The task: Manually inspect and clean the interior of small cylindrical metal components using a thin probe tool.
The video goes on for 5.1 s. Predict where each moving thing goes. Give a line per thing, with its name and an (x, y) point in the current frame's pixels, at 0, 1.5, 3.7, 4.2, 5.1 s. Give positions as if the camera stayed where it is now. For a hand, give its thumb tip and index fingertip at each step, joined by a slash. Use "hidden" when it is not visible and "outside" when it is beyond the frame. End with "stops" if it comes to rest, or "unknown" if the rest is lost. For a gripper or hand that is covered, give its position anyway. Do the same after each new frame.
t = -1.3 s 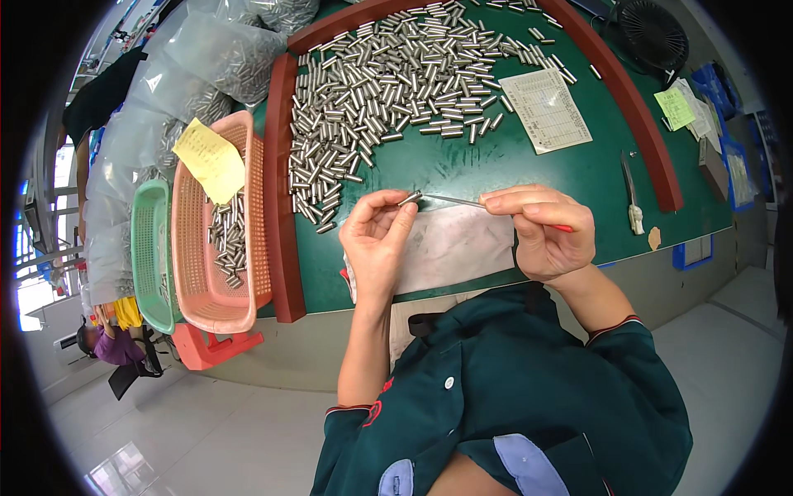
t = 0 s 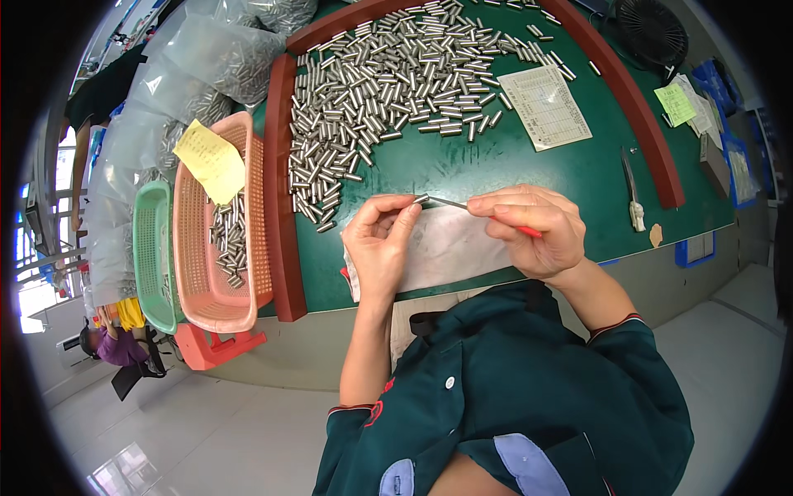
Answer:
thin metal probe with red handle: (481, 212) (478, 226) (508, 200) (505, 197) (498, 182)
small hollow metal cylinder: (419, 200) (401, 196) (384, 243) (344, 314) (354, 314)
left hand: (412, 209)/(406, 200) (387, 198)/(393, 192) (394, 239)/(387, 234) (324, 315)/(341, 313) (341, 315)/(354, 315)
right hand: (477, 224)/(491, 210) (490, 255)/(496, 235) (522, 208)/(534, 193) (537, 208)/(547, 189) (537, 181)/(540, 170)

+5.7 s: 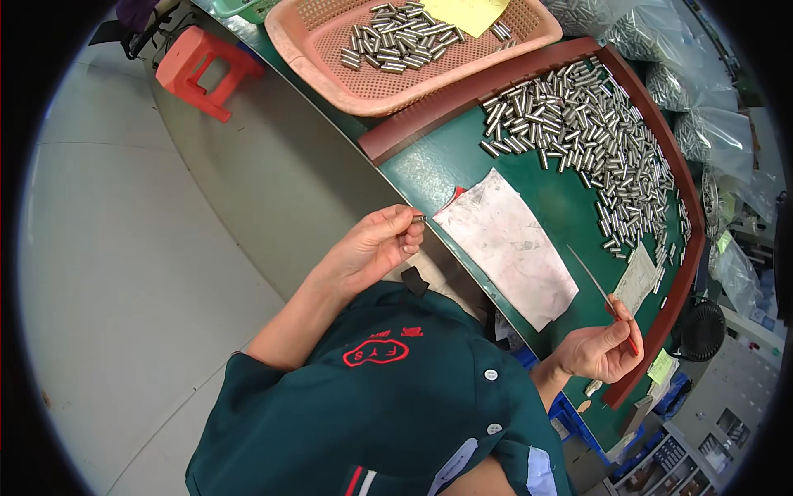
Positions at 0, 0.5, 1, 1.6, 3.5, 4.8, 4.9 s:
thin metal probe with red handle: (606, 298) (605, 301) (605, 300) (605, 301) (609, 311) stops
small hollow metal cylinder: (418, 218) (410, 216) (405, 214) (409, 232) hidden hidden hidden
left hand: (403, 211)/(415, 219) (396, 203)/(406, 219) (394, 200)/(402, 224) (398, 215)/(408, 239) (399, 38)/(399, 10) (555, 199)/(559, 194) (555, 202)/(558, 196)
right hand: (623, 326)/(627, 324) (623, 328)/(627, 326) (622, 327)/(627, 326) (622, 326)/(626, 325) (611, 322)/(621, 327) (592, 325)/(612, 334) (589, 323)/(609, 333)

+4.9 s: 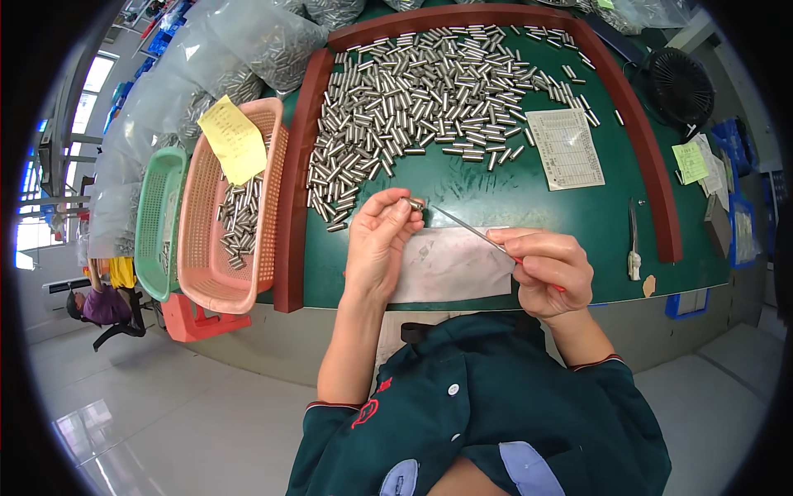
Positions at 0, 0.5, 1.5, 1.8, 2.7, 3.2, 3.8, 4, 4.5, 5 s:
thin metal probe with red handle: (501, 247) (491, 246) (486, 251) (495, 251) (495, 256) (491, 257) (482, 257) (474, 251) (472, 252) (495, 249)
small hollow metal cylinder: (413, 203) (425, 208) (437, 217) (430, 213) (428, 215) (431, 217) (433, 219) (425, 212) stops
left hand: (400, 203)/(403, 191) (414, 212)/(412, 200) (427, 220)/(422, 211) (422, 219)/(417, 210) (416, 214)/(414, 217) unknown
right hand: (496, 267)/(517, 259) (496, 263)/(503, 256) (485, 268)/(495, 261) (496, 266)/(510, 261) (493, 268)/(508, 264) (490, 267)/(505, 267) (471, 277)/(491, 266) (468, 277)/(485, 264) (469, 282)/(480, 271) (490, 286)/(506, 271)

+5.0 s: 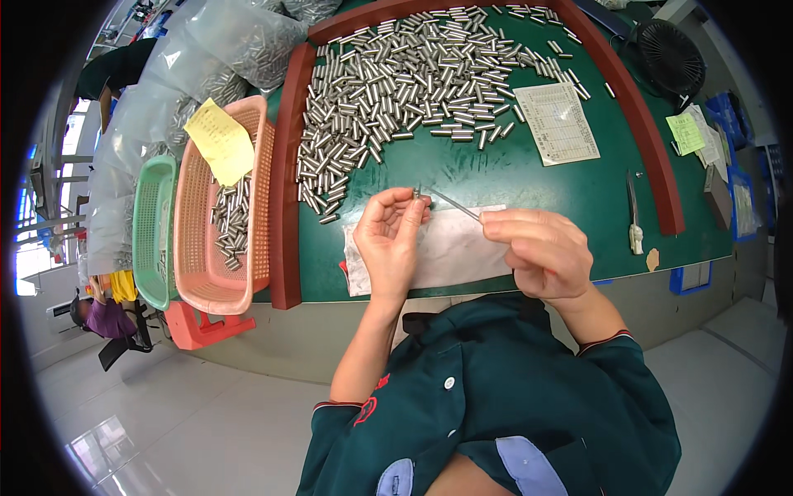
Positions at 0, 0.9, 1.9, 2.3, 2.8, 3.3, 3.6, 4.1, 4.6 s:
thin metal probe with red handle: (488, 226) (492, 213) (522, 179) (502, 197) (476, 233) (499, 217) (492, 215) (477, 223) (487, 231)
right hand: (486, 265)/(501, 248) (496, 220)/(507, 213) (548, 168)/(549, 161) (518, 189)/(524, 184) (467, 264)/(489, 244) (493, 250)/(512, 235) (507, 228)/(516, 218) (477, 245)/(489, 227) (490, 268)/(509, 240)

